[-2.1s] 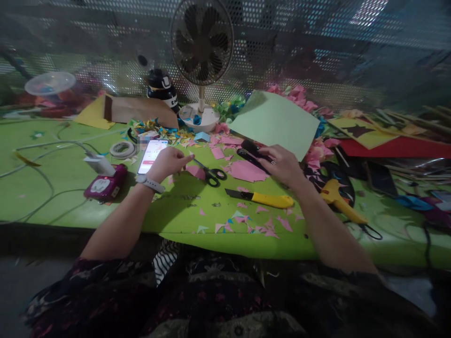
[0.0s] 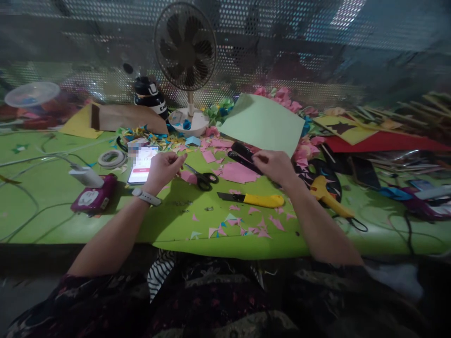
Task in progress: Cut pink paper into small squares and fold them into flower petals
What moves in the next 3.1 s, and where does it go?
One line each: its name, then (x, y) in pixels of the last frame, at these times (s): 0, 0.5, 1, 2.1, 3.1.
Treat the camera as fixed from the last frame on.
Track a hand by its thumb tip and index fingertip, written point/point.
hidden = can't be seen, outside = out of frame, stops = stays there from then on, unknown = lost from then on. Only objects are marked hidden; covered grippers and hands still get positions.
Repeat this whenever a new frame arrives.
light green paper sheet: (264, 124) (267, 115) (272, 83) (267, 100) (279, 119)
left hand: (187, 155)/(181, 169) (197, 154)/(188, 168) (210, 146)/(207, 146) (219, 125)/(219, 131) (216, 110)/(213, 110)
right hand: (254, 160)/(250, 163) (266, 140)/(264, 133) (282, 103)/(280, 106) (242, 146)/(236, 134) (242, 135)/(237, 133)

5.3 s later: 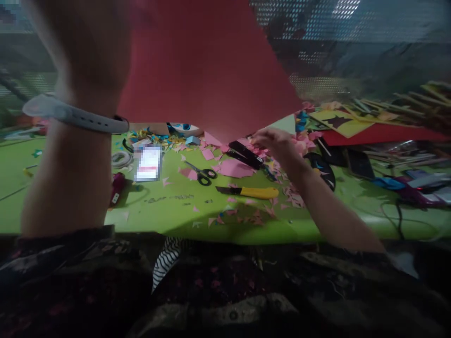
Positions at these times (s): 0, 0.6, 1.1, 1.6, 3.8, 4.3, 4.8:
black stapler: (245, 155) (245, 155) (245, 155) (245, 155) (242, 153) (237, 162) (234, 162)
large pink paper sheet: hidden hidden (160, 86) (162, 104) hidden hidden (151, 157)
yellow utility knife: (250, 192) (265, 175) (294, 183) stops
right hand: (248, 145)/(245, 141) (262, 184)/(249, 175) unknown

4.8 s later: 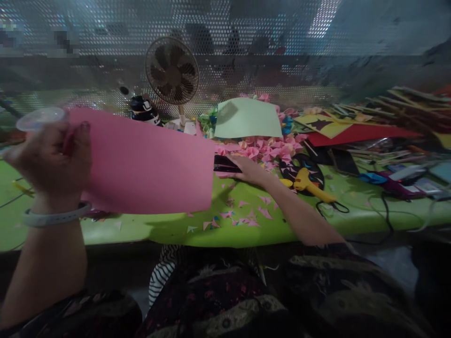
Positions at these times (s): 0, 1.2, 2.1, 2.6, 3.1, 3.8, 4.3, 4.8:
black stapler: (226, 166) (234, 153) stops
large pink paper sheet: (144, 164) (153, 149) (220, 171) (215, 198) (218, 188) stops
small stack of cut pink paper: (224, 175) (230, 161) stops
left hand: (91, 133)/(82, 135) (94, 120)/(86, 123) (186, 190)/(199, 184) (244, 249)/(251, 232) (180, 197)/(199, 192) (217, 223)/(219, 198) (220, 227)/(221, 194) (221, 226)/(221, 194)
right hand: (228, 174)/(224, 154) (234, 183)/(232, 162) (223, 149)/(222, 143) (241, 228)/(223, 220) unknown

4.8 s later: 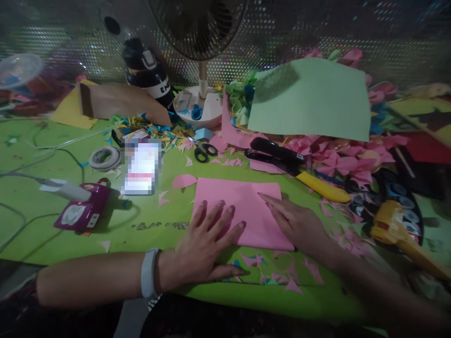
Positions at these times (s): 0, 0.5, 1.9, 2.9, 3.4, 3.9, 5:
large pink paper sheet: (241, 213) (241, 212) (238, 210) (237, 209) (237, 208) (240, 205) (231, 208)
left hand: (239, 275)/(245, 224) (239, 272)/(246, 223) (238, 269)/(251, 224) (239, 267)/(255, 226) (239, 270)/(254, 227) (236, 267)/(248, 227) (208, 264)/(220, 212)
right hand: (273, 207)/(258, 194) (273, 207)/(257, 194) (274, 204)/(266, 188) (272, 203)/(267, 188) (271, 202)/(266, 193) (239, 283)/(231, 230) (276, 266)/(270, 215)

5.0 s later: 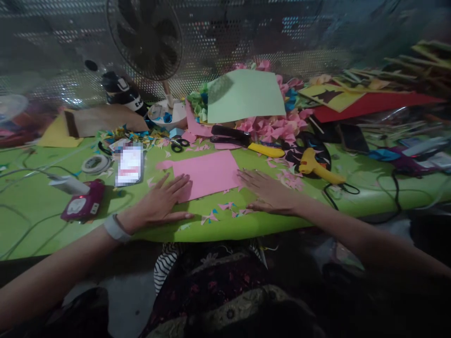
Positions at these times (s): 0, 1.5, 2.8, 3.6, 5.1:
yellow utility knife: (263, 148) (263, 148) (263, 148) (263, 148) (271, 165)
left hand: (195, 216)/(198, 181) (209, 194)/(195, 204) (232, 191)/(216, 200) unknown
right hand: (244, 208)/(235, 175) (206, 200)/(220, 194) (231, 191)/(245, 186) (225, 182)/(240, 185) (259, 158)/(259, 163)

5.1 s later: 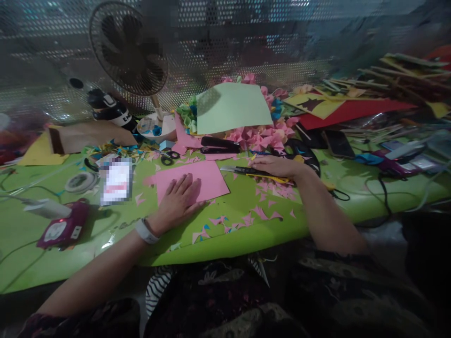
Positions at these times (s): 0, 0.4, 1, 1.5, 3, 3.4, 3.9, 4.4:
right hand: (249, 168)/(250, 173) (248, 170)/(249, 174) (248, 170)/(250, 174) (247, 186)/(245, 179) (262, 190)/(259, 187) stops

